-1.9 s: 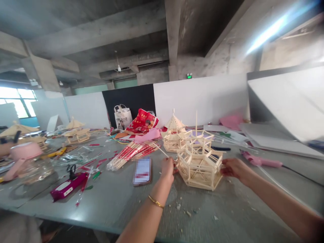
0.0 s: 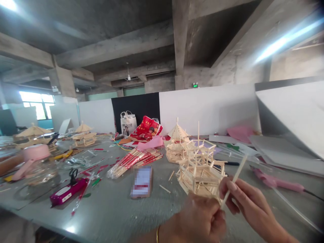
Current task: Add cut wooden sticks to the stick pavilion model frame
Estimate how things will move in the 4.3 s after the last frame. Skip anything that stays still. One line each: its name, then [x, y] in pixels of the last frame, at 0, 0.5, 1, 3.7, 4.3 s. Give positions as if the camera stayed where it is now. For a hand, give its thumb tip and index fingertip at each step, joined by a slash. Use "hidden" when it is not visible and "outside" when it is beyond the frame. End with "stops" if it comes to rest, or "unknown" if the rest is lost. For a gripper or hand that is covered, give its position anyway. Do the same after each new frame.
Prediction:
long wooden stick: [233, 182] [228, 183] [224, 191] [215, 226] [219, 218]
left hand: [218, 216]/[224, 222] [236, 227]/[230, 234] [238, 238]/[233, 233] [167, 158]/[170, 164] [168, 163]/[171, 168]
right hand: [229, 184]/[223, 195] [225, 176]/[224, 187] [222, 177]/[220, 190] [210, 229]/outside [210, 202]/[211, 222]

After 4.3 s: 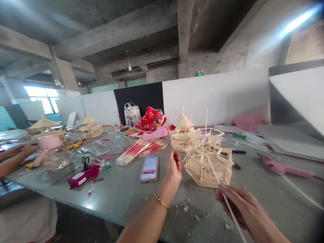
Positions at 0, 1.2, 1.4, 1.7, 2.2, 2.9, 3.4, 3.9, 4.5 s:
long wooden stick: [226, 198] [218, 193] stops
left hand: [174, 150]/[177, 155] [176, 151]/[179, 155] [176, 152]/[179, 156] [177, 151]/[179, 155] [177, 151]/[180, 156] [178, 152]/[181, 155] [179, 151]/[182, 156] [181, 150]/[183, 156] [202, 171]/[204, 179]
right hand: [217, 184]/[218, 202] [212, 177]/[213, 188] [211, 179]/[213, 190] [210, 179]/[211, 189] [210, 178]/[211, 188] [209, 179]/[211, 187] [210, 178]/[209, 185] [211, 176]/[208, 181] [210, 175]/[210, 185]

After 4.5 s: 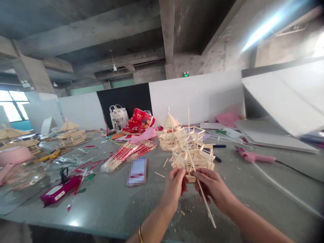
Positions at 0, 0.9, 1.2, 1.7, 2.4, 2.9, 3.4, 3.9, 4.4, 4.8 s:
long wooden stick: [200, 188] [201, 186] [201, 189] [201, 189] [202, 194] [165, 175] [165, 149] [153, 151] [144, 154] [162, 152]
left hand: [186, 168]/[188, 176] [193, 165]/[198, 171] [193, 166]/[197, 173] [194, 166]/[198, 171] [196, 168]/[197, 175] [162, 156]/[163, 161] [167, 141]/[165, 145] [157, 141]/[156, 143] [148, 142]/[147, 144] [164, 144]/[163, 147]
right hand: [193, 170]/[194, 180] [194, 170]/[193, 179] [193, 170]/[193, 179] [194, 170]/[194, 180] [195, 173]/[193, 182] [193, 202]/[202, 218] [166, 182]/[167, 197] [165, 171]/[166, 173] [182, 176]/[181, 183] [161, 154]/[158, 160]

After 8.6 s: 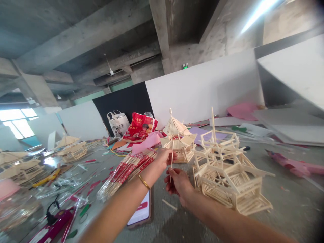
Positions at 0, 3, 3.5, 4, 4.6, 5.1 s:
long wooden stick: [172, 163] outside outside outside [176, 240] [178, 238]
left hand: [175, 148]/[176, 150] [164, 234]/[170, 231] [176, 229]/[183, 230] [173, 216]/[179, 218] [182, 214]/[181, 202] [187, 220]/[181, 203]

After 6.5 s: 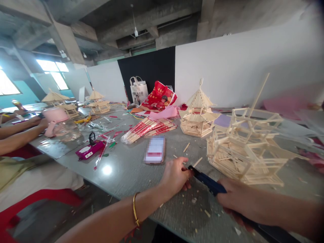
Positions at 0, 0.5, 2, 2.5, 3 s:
dark blue cutting pliers: [217, 188] [215, 189] hidden hidden outside
short wooden stick piece: hidden hidden [203, 153] [210, 156] [217, 160]
left hand: [194, 173]/[191, 160] [182, 180]/[183, 190] [192, 146]/[189, 150] [205, 149]/[201, 147] [220, 154]/[219, 160]
right hand: [221, 200]/[222, 202] [209, 196]/[227, 210] unknown

